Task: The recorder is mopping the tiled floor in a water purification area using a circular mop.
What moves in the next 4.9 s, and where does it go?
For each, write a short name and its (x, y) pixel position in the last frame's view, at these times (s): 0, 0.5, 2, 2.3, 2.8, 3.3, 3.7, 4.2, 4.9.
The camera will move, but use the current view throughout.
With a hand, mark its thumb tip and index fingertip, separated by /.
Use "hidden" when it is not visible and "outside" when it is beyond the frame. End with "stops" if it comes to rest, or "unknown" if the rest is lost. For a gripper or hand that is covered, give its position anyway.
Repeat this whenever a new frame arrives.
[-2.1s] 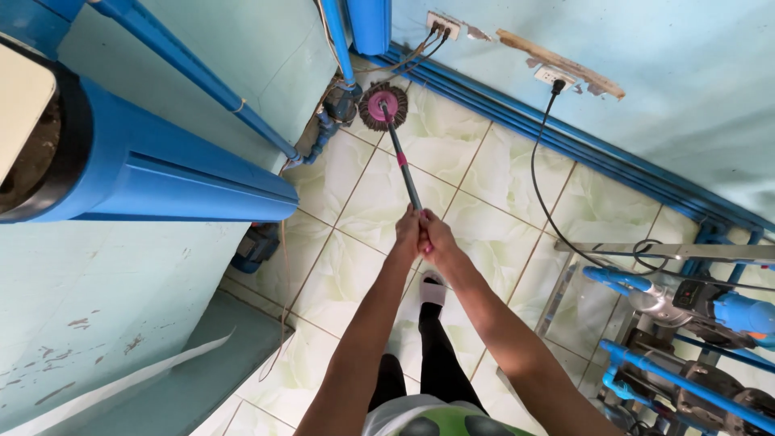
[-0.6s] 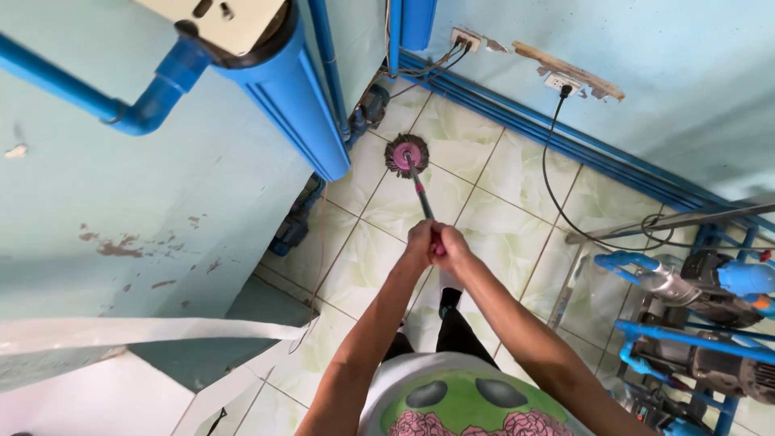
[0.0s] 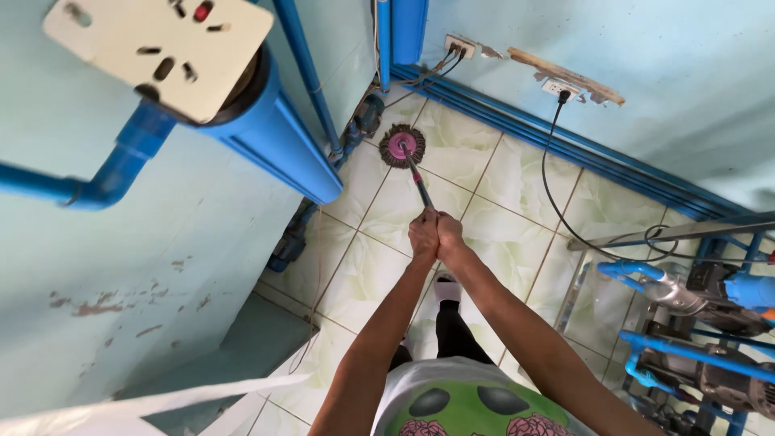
pink circular spin mop: (417, 178) (417, 126) (417, 133) (418, 184) (418, 221) (420, 170) (413, 119) (419, 189) (425, 182)
left hand: (431, 208)/(436, 212) (429, 161)/(432, 163) (426, 176)/(426, 175) (426, 238)/(426, 234) (430, 259)/(432, 254) (430, 216)/(434, 211) (420, 156)/(424, 154) (425, 239)/(426, 236) (440, 221)/(442, 224)
right hand: (437, 215)/(430, 211) (431, 167)/(427, 164) (430, 181)/(428, 173) (431, 242)/(431, 232) (434, 254)/(428, 259) (434, 218)/(431, 211) (424, 160)/(422, 157) (428, 240)/(423, 238) (437, 220)/(434, 221)

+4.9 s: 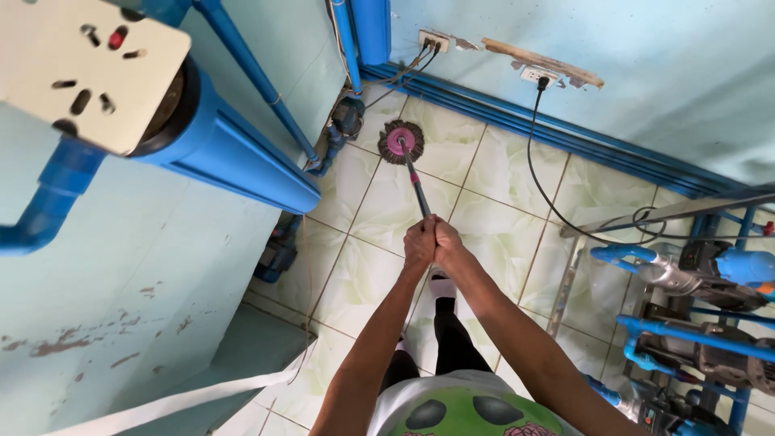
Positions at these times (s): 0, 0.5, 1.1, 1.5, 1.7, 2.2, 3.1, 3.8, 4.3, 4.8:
pink circular spin mop: (414, 178) (415, 120) (422, 205) (424, 220) (430, 198) (433, 136) (425, 239) (459, 174) (457, 189) (462, 230)
left hand: (431, 216)/(435, 219) (429, 155)/(434, 159) (432, 257)/(435, 255) (434, 265)/(436, 267) (439, 240)/(440, 243) (446, 171)/(448, 173) (409, 277)/(409, 287) (449, 219)/(448, 220) (442, 240)/(444, 237) (430, 286)/(438, 275)
right hand: (430, 215)/(427, 217) (428, 163)/(424, 162) (432, 257)/(428, 251) (432, 262)/(427, 260) (437, 242)/(430, 240) (444, 180)/(436, 179) (430, 292)/(426, 292) (440, 213)/(434, 217) (440, 231)/(431, 236) (431, 267)/(425, 271)

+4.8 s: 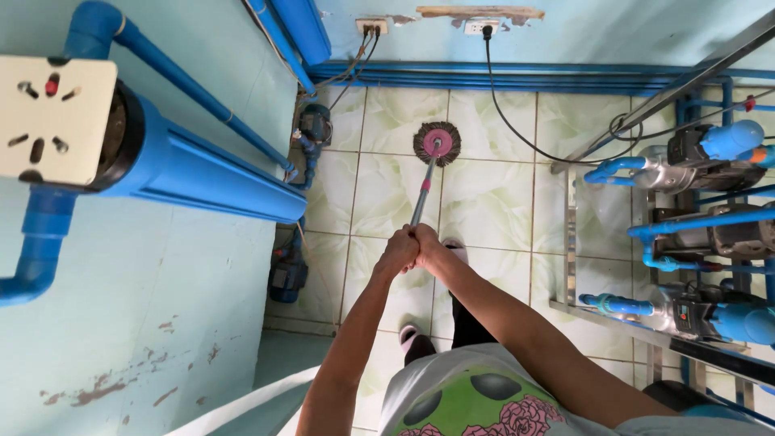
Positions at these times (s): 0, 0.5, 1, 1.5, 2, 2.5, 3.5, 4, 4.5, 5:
pink circular spin mop: (426, 184) (446, 145) (447, 158) (485, 143) (440, 142) (376, 132) (468, 162) (490, 203) (484, 196) (496, 194)
left hand: (411, 244)/(417, 233) (434, 202)/(436, 197) (426, 213)/(429, 207) (466, 202)/(467, 191) (418, 198)/(409, 192) (363, 195)/(356, 193) (461, 223)/(457, 215) (459, 257)/(460, 248) (459, 250)/(460, 241) (459, 246)/(459, 241)
right hand: (410, 230)/(405, 233) (431, 191)/(423, 200) (421, 204)/(420, 215) (464, 188)/(463, 191) (406, 187)/(417, 183) (352, 191)/(367, 178) (452, 213)/(462, 207) (458, 239)/(450, 245) (463, 234)/(447, 238) (465, 223)/(457, 227)

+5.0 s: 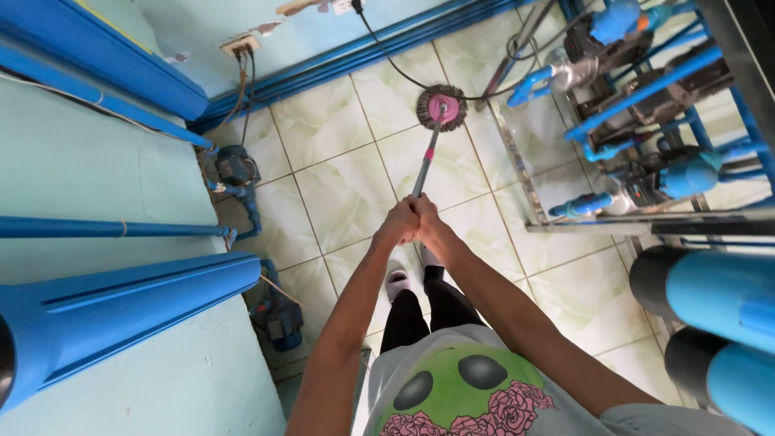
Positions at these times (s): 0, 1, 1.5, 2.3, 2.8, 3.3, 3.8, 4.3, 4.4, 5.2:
pink circular spin mop: (429, 154) (479, 215) (492, 237) (490, 147) (491, 212) (498, 217) (499, 171) (494, 253) (496, 258) (466, 183)
left hand: (416, 218)/(415, 213) (458, 263)/(455, 251) (522, 279)/(516, 276) (493, 206)/(487, 202) (503, 275)/(495, 264) (514, 269)/(510, 254) (512, 224)/(506, 206) (523, 307)/(512, 289) (524, 310)/(513, 292) (489, 230)/(480, 215)
right hand: (414, 193)/(409, 200) (486, 269)/(485, 273) (505, 279)/(508, 288) (495, 207)/(493, 200) (507, 281)/(502, 270) (520, 279)/(517, 265) (514, 228)/(510, 232) (534, 321)/(529, 311) (535, 320)/(529, 323) (497, 232)/(493, 245)

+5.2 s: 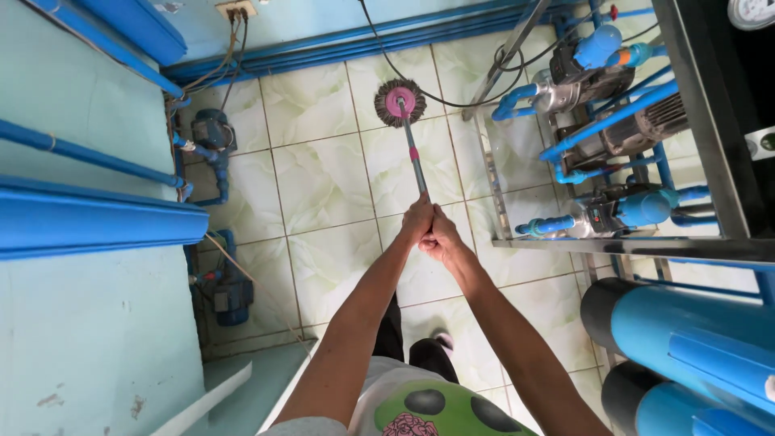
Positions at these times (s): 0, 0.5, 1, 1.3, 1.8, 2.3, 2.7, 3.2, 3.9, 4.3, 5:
pink circular spin mop: (413, 153) (404, 240) (373, 200) (346, 143) (333, 85) (341, 203) (326, 220) (259, 119) (265, 160) (292, 229) (281, 216)
left hand: (429, 203)/(424, 189) (437, 286)/(426, 270) (409, 237)/(411, 242) (382, 183)/(381, 187) (370, 126)/(368, 117) (384, 248)/(382, 234) (376, 262)/(378, 262) (310, 155)/(312, 159) (317, 194)/(320, 193) (351, 254)/(345, 251) (346, 241)/(335, 240)
right hand: (435, 205)/(427, 217) (441, 304)/(438, 286) (406, 243)/(408, 243) (379, 193)/(375, 185) (368, 128)/(367, 128) (388, 247)/(381, 244) (377, 265)/(369, 263) (310, 156)/(301, 154) (321, 196)/(313, 188) (355, 256)/(347, 249) (343, 239)/(340, 244)

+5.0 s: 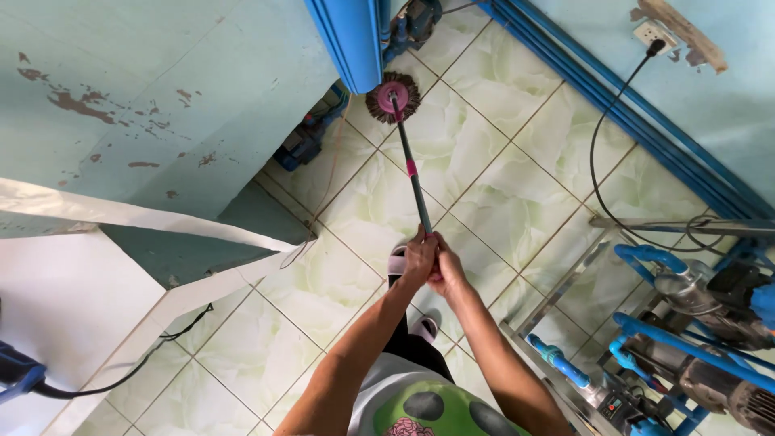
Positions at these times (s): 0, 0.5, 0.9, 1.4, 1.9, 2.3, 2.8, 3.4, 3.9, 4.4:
pink circular spin mop: (411, 167) (402, 212) (396, 189) (391, 201) (390, 221) (394, 235) (373, 188) (388, 215) (387, 166) (391, 197)
left hand: (433, 237)/(420, 224) (434, 282)/(420, 264) (430, 240)/(423, 237) (430, 248)/(421, 246) (432, 269)/(426, 262) (425, 292)/(421, 290) (403, 239)/(401, 238) (419, 284)/(406, 269) (414, 224)/(406, 216) (415, 267)/(404, 251)
right hand: (437, 235)/(430, 236) (438, 279)/(425, 283) (430, 241)/(428, 254) (425, 249)/(429, 264) (431, 269)/(431, 285) (424, 294)/(422, 312) (406, 248)/(400, 247) (424, 287)/(415, 281) (413, 231)/(406, 222) (417, 274)/(411, 261)

